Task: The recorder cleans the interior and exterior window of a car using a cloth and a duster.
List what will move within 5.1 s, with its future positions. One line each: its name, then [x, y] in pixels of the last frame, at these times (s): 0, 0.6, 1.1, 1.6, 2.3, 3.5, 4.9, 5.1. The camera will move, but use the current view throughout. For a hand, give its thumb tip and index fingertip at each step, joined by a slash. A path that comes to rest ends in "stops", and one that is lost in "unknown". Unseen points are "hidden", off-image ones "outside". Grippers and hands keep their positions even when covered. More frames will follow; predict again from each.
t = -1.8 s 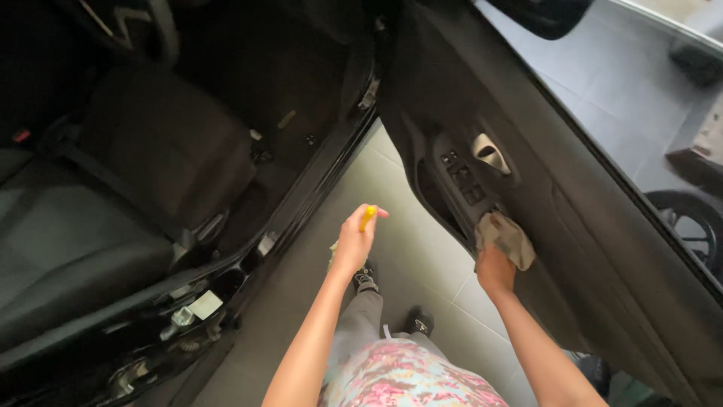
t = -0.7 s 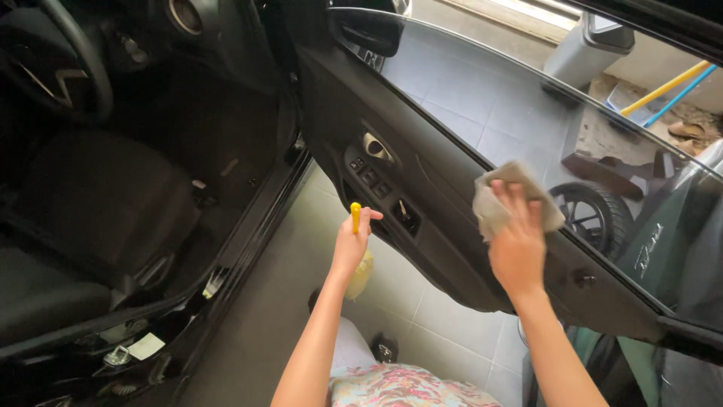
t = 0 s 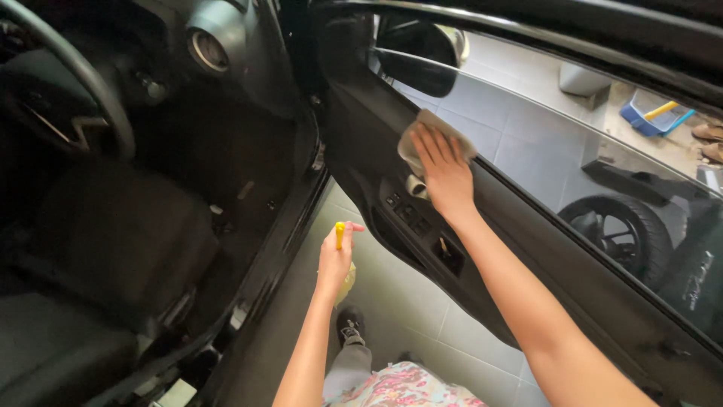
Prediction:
grey cleaning cloth: [435, 142] [397, 104] [497, 205] [596, 290] [464, 192] [410, 247] [77, 257] [98, 255]
yellow duster: [345, 269] [336, 259] [354, 273] [368, 287] [383, 310] [308, 337] [45, 309] [40, 282]
left hand: [349, 224]/[360, 229] [341, 217]/[351, 224] [367, 225]/[376, 232] [382, 238]/[391, 245] [392, 262]/[403, 267] [305, 294]/[318, 296] [107, 278]/[88, 265] [112, 274]/[91, 259]
right hand: [431, 167]/[415, 130] [397, 126]/[381, 90] [493, 229]/[476, 189] [559, 306]/[569, 267] [465, 215]/[442, 184] [402, 278]/[399, 262] [64, 284]/[80, 288] [124, 281]/[122, 282]

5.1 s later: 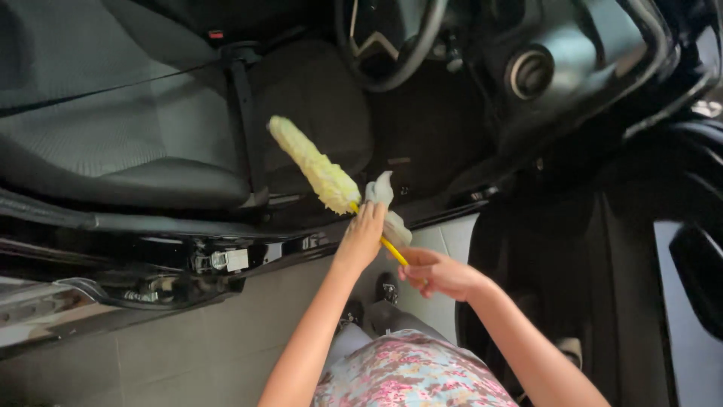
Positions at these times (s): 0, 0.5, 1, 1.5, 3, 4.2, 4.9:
grey cleaning cloth: [384, 208] [290, 189] [211, 151] [198, 142] [250, 180] [245, 181] [244, 186]
yellow duster: [337, 190] [350, 130] [339, 117] [306, 142] [319, 147] [300, 151] [314, 178]
left hand: [374, 230]/[380, 208] [291, 197]/[279, 191] [198, 159]/[192, 146] [179, 133]/[174, 135] [232, 186]/[227, 185] [233, 190]/[239, 193] [233, 190]/[233, 197]
right hand: [403, 270]/[389, 258] [408, 171]/[406, 181] [389, 149]/[394, 145] [355, 173]/[358, 170] [367, 183]/[370, 180] [351, 174]/[355, 172] [375, 194]/[375, 187]

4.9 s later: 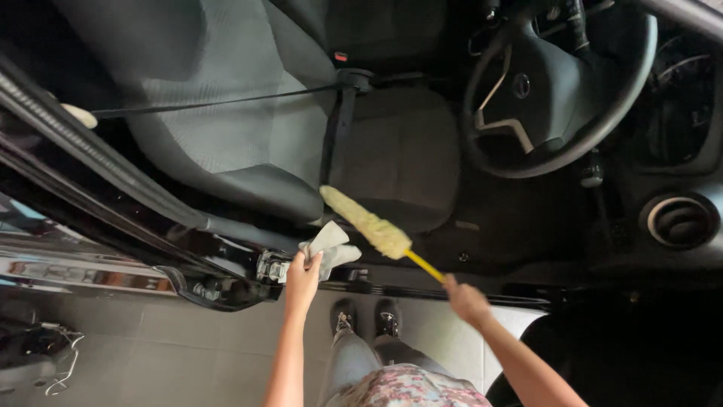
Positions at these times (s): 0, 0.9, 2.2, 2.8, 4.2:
grey cleaning cloth: [331, 248] [259, 201] [227, 136] [227, 143] [228, 170]
yellow duster: [389, 240] [308, 175] [239, 113] [417, 180] [216, 54]
left hand: [320, 251]/[315, 254] [247, 216]/[237, 202] [211, 144]/[198, 138] [213, 145]/[201, 142] [208, 153]/[200, 144]
right hand: [448, 285]/[448, 275] [344, 264]/[351, 269] [264, 228]/[267, 219] [452, 256]/[449, 264] [248, 206]/[243, 192]

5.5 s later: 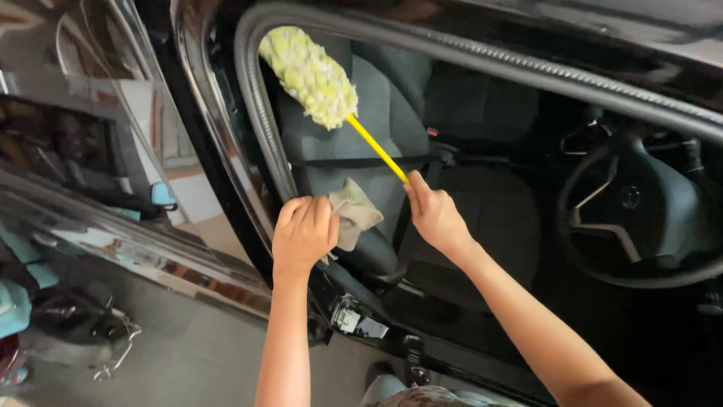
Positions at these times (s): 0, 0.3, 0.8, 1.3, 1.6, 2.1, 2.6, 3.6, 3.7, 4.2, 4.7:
grey cleaning cloth: [352, 215] [356, 217] [359, 215] [362, 216] [365, 216] [372, 214] [367, 219] [352, 217] [347, 221] [341, 221] [335, 221]
yellow duster: [331, 99] [345, 168] [407, 122] [410, 157] [401, 131] [399, 135] [432, 211] [340, 217] [351, 223] [342, 243] [378, 297]
left hand: [331, 211]/[323, 198] [334, 211]/[326, 202] [340, 211]/[333, 204] [341, 212]/[335, 204] [344, 211]/[337, 208] [348, 211]/[343, 208] [346, 212]/[340, 211] [337, 209]/[330, 200] [336, 205]/[330, 191] [333, 209]/[328, 197] [329, 207]/[322, 198]
right hand: [406, 187]/[410, 182] [434, 230]/[437, 225] [454, 215]/[458, 211] [431, 245]/[434, 257] [421, 207]/[419, 206] [404, 220]/[402, 217] [418, 259]/[416, 268] [341, 338]/[338, 343] [352, 336]/[359, 329] [339, 321]/[341, 333] [375, 361]/[379, 369]

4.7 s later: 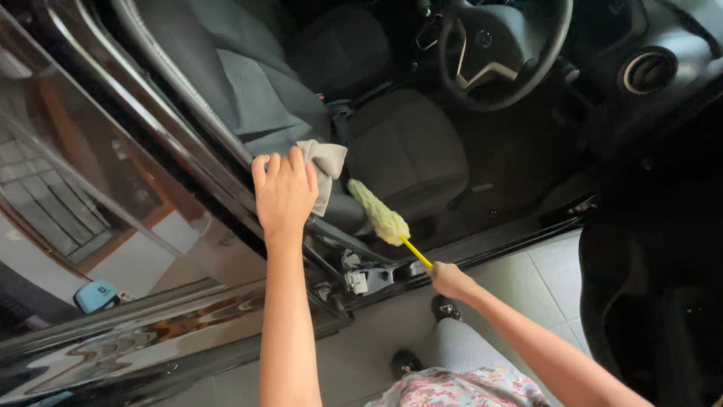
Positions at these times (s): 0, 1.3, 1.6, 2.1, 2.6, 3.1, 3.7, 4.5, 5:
grey cleaning cloth: [322, 167] [316, 177] [314, 179] [363, 183] [356, 190] [330, 187] [320, 180] stops
yellow duster: [391, 226] [323, 173] [411, 212] [432, 155] [451, 126] [446, 146] [438, 175] [474, 168] [434, 177]
left hand: [309, 161]/[297, 157] [296, 177]/[288, 181] [295, 179]/[287, 188] [345, 178]/[336, 179] [342, 192]/[333, 186] [305, 180]/[300, 178] [344, 205]/[324, 175] [328, 193]/[313, 181] [341, 215]/[321, 187]
right hand: [427, 270]/[434, 275] [397, 229]/[398, 229] [462, 233]/[465, 238] [477, 195]/[479, 197] [482, 173]/[484, 172] [506, 165]/[510, 166] [501, 196]/[503, 199] [528, 211]/[532, 213] [492, 212]/[492, 214]

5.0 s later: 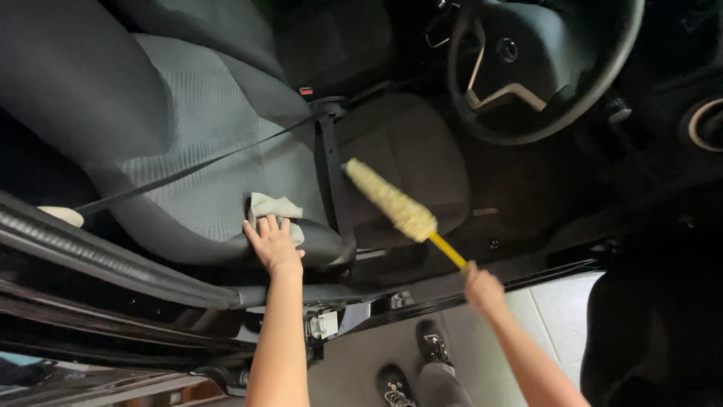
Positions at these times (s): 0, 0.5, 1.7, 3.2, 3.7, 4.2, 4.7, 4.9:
grey cleaning cloth: [277, 215] [277, 208] [275, 201] [273, 201] [273, 202] [277, 204] [283, 197] [258, 204]
yellow duster: [413, 220] [373, 204] [393, 215] [401, 214] [371, 233] [399, 214] [321, 220] [308, 214]
left hand: [299, 258]/[282, 223] [306, 239]/[289, 217] [288, 230]/[289, 206] [285, 230]/[287, 206] [287, 230]/[287, 205] [289, 231]/[289, 209] [300, 217]/[278, 199] [304, 223]/[285, 201]
right hand: [468, 270]/[468, 272] [419, 248]/[424, 250] [432, 283]/[432, 279] [453, 280]/[451, 274] [409, 302]/[413, 300] [411, 290]/[410, 287] [370, 304]/[379, 312] [372, 305]/[380, 311]

